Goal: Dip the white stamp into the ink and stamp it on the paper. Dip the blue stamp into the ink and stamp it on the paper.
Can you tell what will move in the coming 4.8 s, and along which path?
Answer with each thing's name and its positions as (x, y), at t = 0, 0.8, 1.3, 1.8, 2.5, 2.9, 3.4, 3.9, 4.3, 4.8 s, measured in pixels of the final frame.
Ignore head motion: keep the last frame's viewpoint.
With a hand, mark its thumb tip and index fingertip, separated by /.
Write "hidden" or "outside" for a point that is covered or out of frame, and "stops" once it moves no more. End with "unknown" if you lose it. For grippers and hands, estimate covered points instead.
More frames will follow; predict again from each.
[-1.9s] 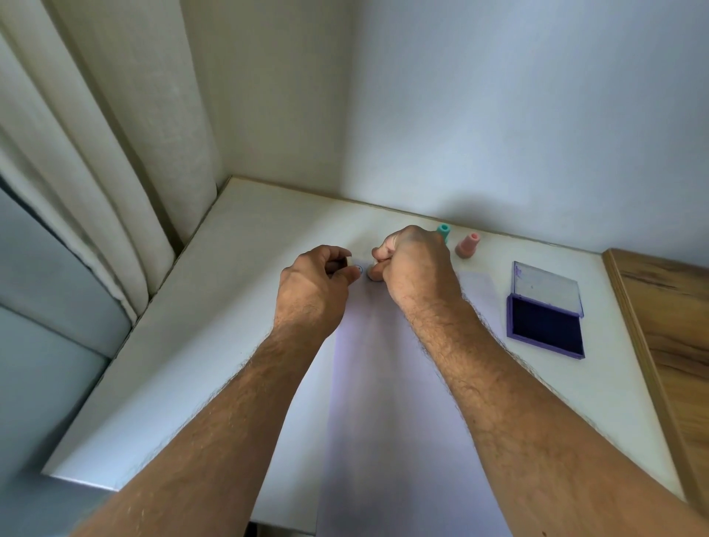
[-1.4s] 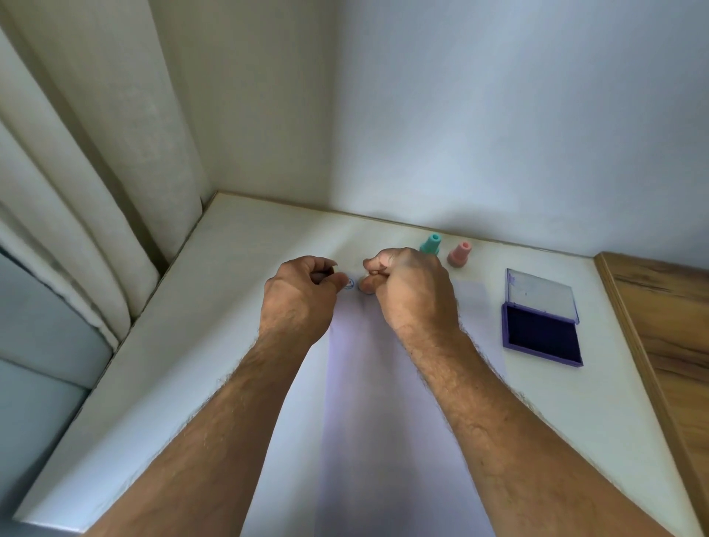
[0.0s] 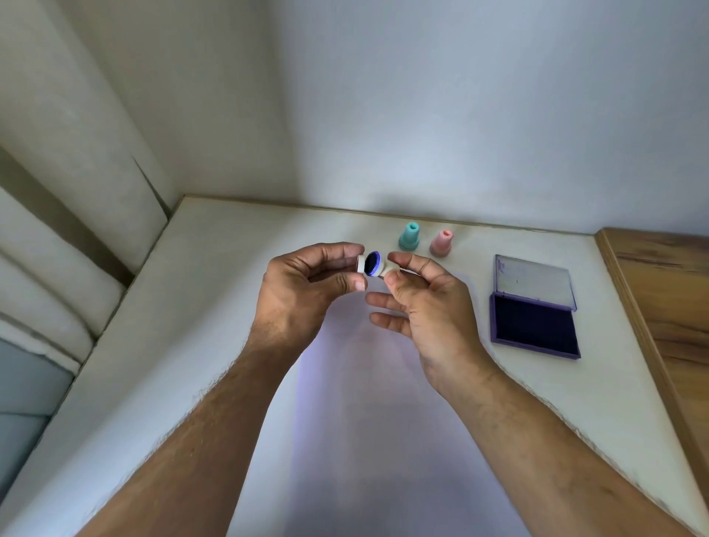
white stamp: (380, 266) (378, 270) (377, 275) (381, 267) (375, 233) stops
white stamp cap: (361, 264) (360, 267) (360, 273) (367, 263) (370, 242) stops
blue stamp: (409, 236) (409, 236) (409, 236) (409, 236) hidden hidden (408, 235) (408, 266) (430, 297) (418, 277)
blue stamp cap with yellow sticker: (407, 245) (407, 245) (407, 245) (407, 245) hidden hidden (404, 243) (392, 269) (414, 295) (404, 275)
left hand: (361, 281)/(360, 248) (360, 283)/(362, 257) (362, 289)/(361, 265) (370, 281)/(367, 248) (343, 273)/(346, 234) (343, 274)/(344, 232) (359, 280)/(360, 239) (402, 292)/(387, 243) (410, 314)/(417, 278) (403, 297)/(404, 260)
right hand: (390, 272)/(386, 254) (383, 278)/(383, 253) (382, 283)/(386, 259) (384, 276)/(389, 262) (383, 232)/(371, 213) (384, 230)/(383, 202) (419, 243)/(412, 208) (412, 266)/(418, 248) (437, 301)/(441, 285) (423, 284)/(422, 262)

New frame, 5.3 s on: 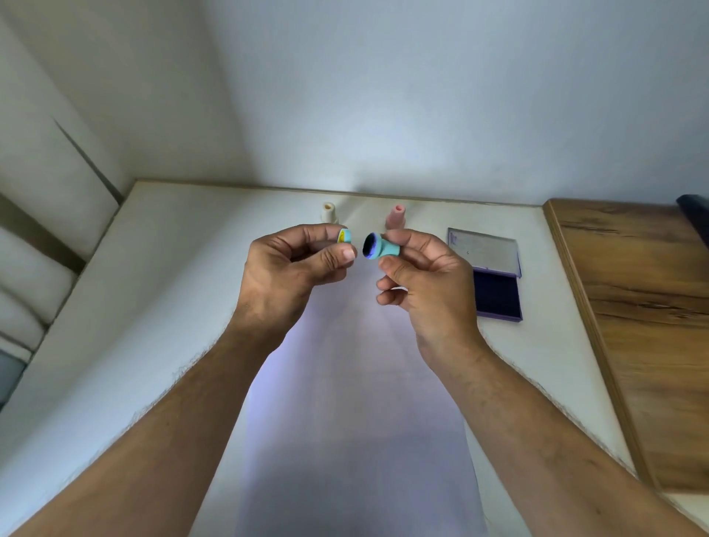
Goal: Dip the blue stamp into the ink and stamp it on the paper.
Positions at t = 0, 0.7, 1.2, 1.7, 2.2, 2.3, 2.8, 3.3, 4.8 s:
blue stamp: (379, 247) (383, 241) (467, 268) (463, 278) (464, 276) (464, 277) (459, 281) (459, 282) (318, 250)
blue stamp cap with yellow sticker: (345, 237) (362, 237) (386, 243) (399, 252) (389, 249) (387, 248) (389, 249) (381, 251) (263, 241)
left hand: (351, 251)/(346, 235) (360, 254)/(360, 230) (387, 260)/(387, 237) (399, 267)/(398, 245) (392, 265)/(390, 243) (390, 265)/(388, 243) (392, 266)/(389, 246) (383, 267)/(382, 244) (273, 252)/(264, 235)
right hand: (382, 261)/(383, 236) (384, 253)/(384, 228) (465, 252)/(469, 256) (450, 268)/(465, 265) (451, 266)/(466, 258) (453, 267)/(465, 256) (473, 270)/(473, 265) (470, 270)/(473, 261) (321, 237)/(324, 228)

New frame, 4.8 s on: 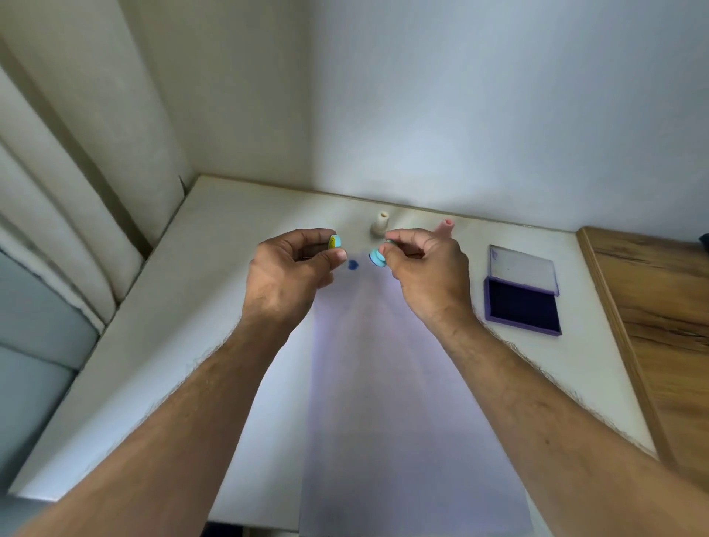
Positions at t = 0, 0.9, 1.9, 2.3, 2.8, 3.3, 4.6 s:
blue stamp: (380, 255) (375, 260) (373, 263) (373, 263) (377, 260) (397, 241) (405, 253)
blue stamp cap with yellow sticker: (335, 241) (343, 252) (346, 260) (344, 259) (356, 257) (354, 237) (387, 251)
left hand: (343, 252)/(336, 236) (353, 261)/(346, 251) (355, 267)/(348, 258) (355, 266)/(346, 258) (365, 263)/(358, 254) (361, 247)/(355, 234) (391, 264)/(389, 236)
right hand: (385, 242)/(386, 234) (371, 254)/(375, 238) (375, 257)/(379, 241) (373, 258)/(377, 242) (375, 257)/(376, 241) (396, 244)/(400, 227) (410, 262)/(410, 244)

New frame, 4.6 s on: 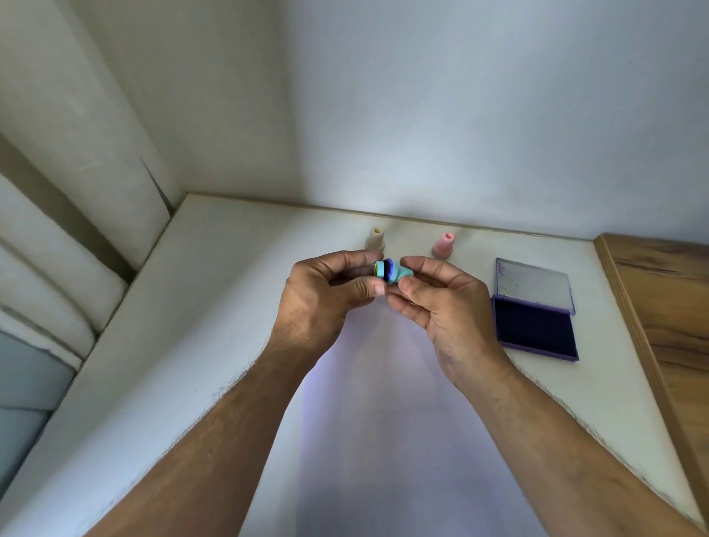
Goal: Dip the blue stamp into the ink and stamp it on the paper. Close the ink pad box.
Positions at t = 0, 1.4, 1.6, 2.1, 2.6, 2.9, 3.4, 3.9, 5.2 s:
blue stamp: (397, 271) (397, 270) (401, 263) (414, 247) (405, 245) stops
blue stamp cap with yellow sticker: (379, 269) (382, 267) (388, 261) (407, 254) (400, 255) stops
purple ink pad box: (535, 308) (535, 308) (535, 308) (535, 308) (535, 308) (535, 308) (520, 304) (514, 305) (511, 314)
left hand: (380, 286)/(378, 255) (393, 288)/(384, 252) (377, 272)/(365, 237) (357, 270)/(365, 243) (366, 273)/(378, 250) (428, 282)/(432, 265) (524, 335)/(497, 310) (515, 343)/(491, 344) (505, 331)/(498, 283)
right hand: (402, 283)/(401, 263) (407, 266)/(405, 263) (410, 263)/(410, 261) (417, 241)/(413, 226) (409, 240)/(414, 207) (478, 254)/(469, 236) (546, 273)/(534, 255) (539, 268)/(526, 265) (513, 343)/(524, 278)

